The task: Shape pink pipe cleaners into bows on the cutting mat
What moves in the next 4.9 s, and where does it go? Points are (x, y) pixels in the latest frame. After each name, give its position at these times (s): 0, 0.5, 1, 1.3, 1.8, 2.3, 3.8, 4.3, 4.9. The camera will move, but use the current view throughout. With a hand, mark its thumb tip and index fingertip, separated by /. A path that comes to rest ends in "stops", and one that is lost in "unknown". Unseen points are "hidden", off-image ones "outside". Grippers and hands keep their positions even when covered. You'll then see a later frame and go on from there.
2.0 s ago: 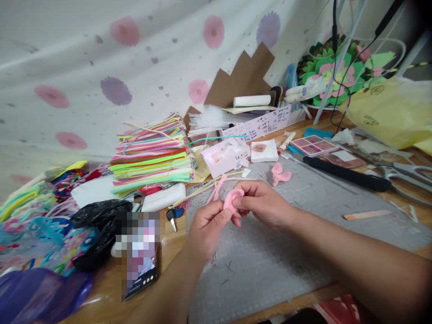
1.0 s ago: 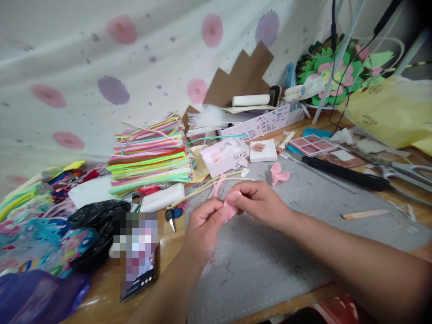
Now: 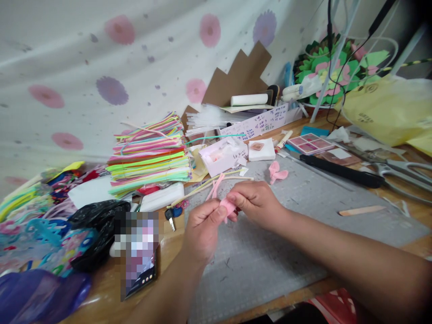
pink pipe cleaner petal: (227, 208) (228, 208) (230, 200) (229, 204) (226, 204) (224, 203) (215, 209) (211, 206) (215, 207)
left hand: (224, 208)/(235, 218) (226, 208)/(233, 222) (227, 206)/(234, 214) (224, 205)/(229, 221) (229, 205)/(227, 216) (224, 202)/(225, 214) (214, 196)/(214, 209) (220, 202)/(218, 209) (214, 198)/(215, 210)
right hand: (227, 195)/(235, 215) (226, 196)/(233, 215) (225, 198)/(231, 207) (223, 203)/(228, 210) (228, 196)/(230, 204) (226, 193)/(226, 199) (218, 217)/(226, 228) (218, 218)/(232, 228) (219, 216)/(233, 227)

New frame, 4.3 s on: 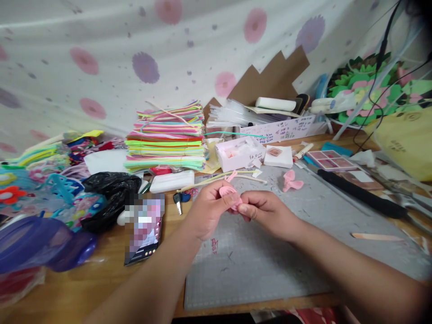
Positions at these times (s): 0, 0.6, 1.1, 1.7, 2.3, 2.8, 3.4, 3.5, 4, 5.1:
pink pipe cleaner petal: (230, 196) (234, 198) (232, 201) (231, 198) (240, 203) stops
left hand: (240, 194)/(236, 201) (235, 188)/(233, 201) (234, 188)/(231, 204) (223, 179)/(223, 190) (239, 194)/(233, 202) (238, 198)/(233, 204) (244, 195)/(239, 202) (244, 195)/(239, 201) (242, 195)/(239, 204) (245, 195)/(241, 200)
right hand: (237, 208)/(247, 221) (238, 207)/(248, 221) (236, 210)/(246, 226) (234, 214)/(237, 220) (241, 195)/(243, 199) (241, 196)/(244, 201) (240, 196)/(244, 204) stops

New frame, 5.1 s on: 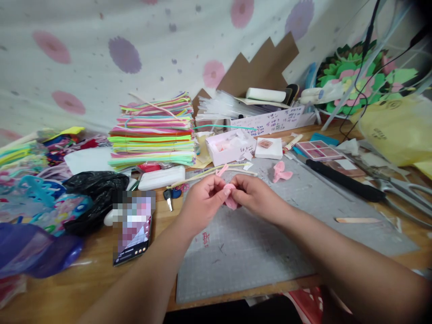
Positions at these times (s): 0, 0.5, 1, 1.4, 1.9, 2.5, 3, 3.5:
pink pipe cleaner petal: (230, 196) (228, 195) (225, 193) (222, 189) (218, 189) (221, 200) stops
left hand: (233, 188)/(229, 193) (230, 189)/(227, 192) (228, 187)/(223, 188) (224, 185)/(221, 184) (222, 182)/(218, 187) (226, 187)/(223, 206) (227, 188)/(220, 209) (224, 185)/(221, 207)
right hand: (228, 191)/(232, 199) (225, 194)/(231, 197) (227, 194)/(230, 192) (222, 195)/(230, 202) (222, 204)/(226, 209) (224, 206)/(228, 217) (225, 209)/(222, 216) (224, 209)/(222, 216)

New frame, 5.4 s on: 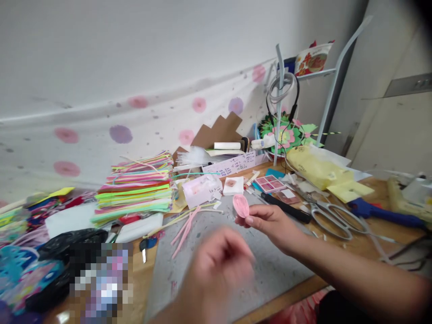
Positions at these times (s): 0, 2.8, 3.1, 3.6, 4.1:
pink pipe cleaner petal: (241, 206) (247, 213) stops
pink pipe cleaner: (186, 229) (186, 229) (186, 223) (194, 224) (190, 229)
right hand: (245, 221)/(238, 222) (158, 290)/(163, 300) (192, 218)/(189, 215) (198, 214)/(195, 210) (199, 217)/(187, 219)

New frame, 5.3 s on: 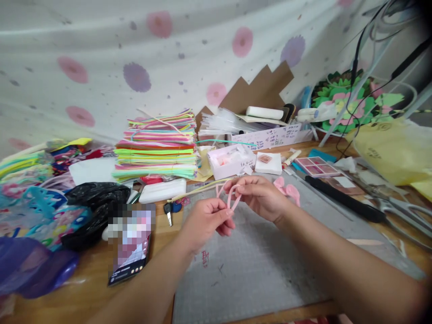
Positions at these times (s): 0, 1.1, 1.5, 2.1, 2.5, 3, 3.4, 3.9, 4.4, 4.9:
pink pipe cleaner: (233, 198) (234, 199) (237, 200) (239, 208) (241, 208) (204, 193) (195, 189) (209, 198) (199, 189) (211, 200)
pink pipe cleaner: (221, 190) (221, 190) (221, 190) (221, 190) (221, 190) (219, 198) (217, 205) (227, 195) (223, 184) (225, 197)
left hand: (235, 210)/(231, 218) (238, 213)/(232, 222) (239, 216)/(235, 225) (241, 219)/(236, 228) (245, 220)/(241, 228) (207, 187)/(207, 187) (205, 187)/(203, 186) (222, 203)/(216, 211) (211, 187)/(211, 194) (226, 206)/(220, 210)
right hand: (236, 190)/(239, 194) (239, 188)/(232, 180) (242, 190)/(233, 189) (240, 190)/(240, 194) (239, 188)/(243, 194) (227, 192)/(218, 192) (229, 195)/(227, 198) (238, 186)/(234, 188) (236, 180)/(241, 182) (234, 191)/(228, 194)

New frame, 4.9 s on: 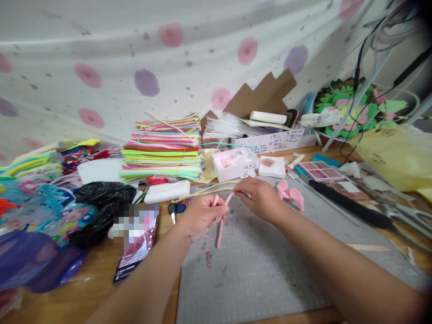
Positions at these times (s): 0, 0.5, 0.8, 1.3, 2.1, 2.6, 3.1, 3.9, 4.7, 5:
pink pipe cleaner: (216, 201) (218, 200) (220, 202) (222, 205) (227, 211) (223, 209) (221, 207) (221, 208) (225, 212) (225, 213)
pink pipe cleaner: (229, 199) (231, 192) (227, 191) (230, 194) (238, 204) (233, 200) (234, 199) (241, 197) (243, 207) (244, 208)
left hand: (231, 207)/(225, 211) (233, 205)/(226, 214) (234, 203)/(233, 211) (238, 206)/(236, 213) (244, 218)/(237, 220) (240, 218)/(235, 222) (239, 214)/(233, 218) (242, 215)/(235, 222) (247, 223)/(238, 227) (246, 224)/(242, 232)
right hand: (238, 192)/(233, 195) (237, 185)/(242, 189) (233, 188)/(238, 192) (233, 188)/(238, 190) (234, 192)/(236, 194) (234, 193)/(236, 192) (236, 188)/(239, 191) (249, 186)/(238, 183) (247, 188)/(244, 195) (250, 192)/(242, 196)

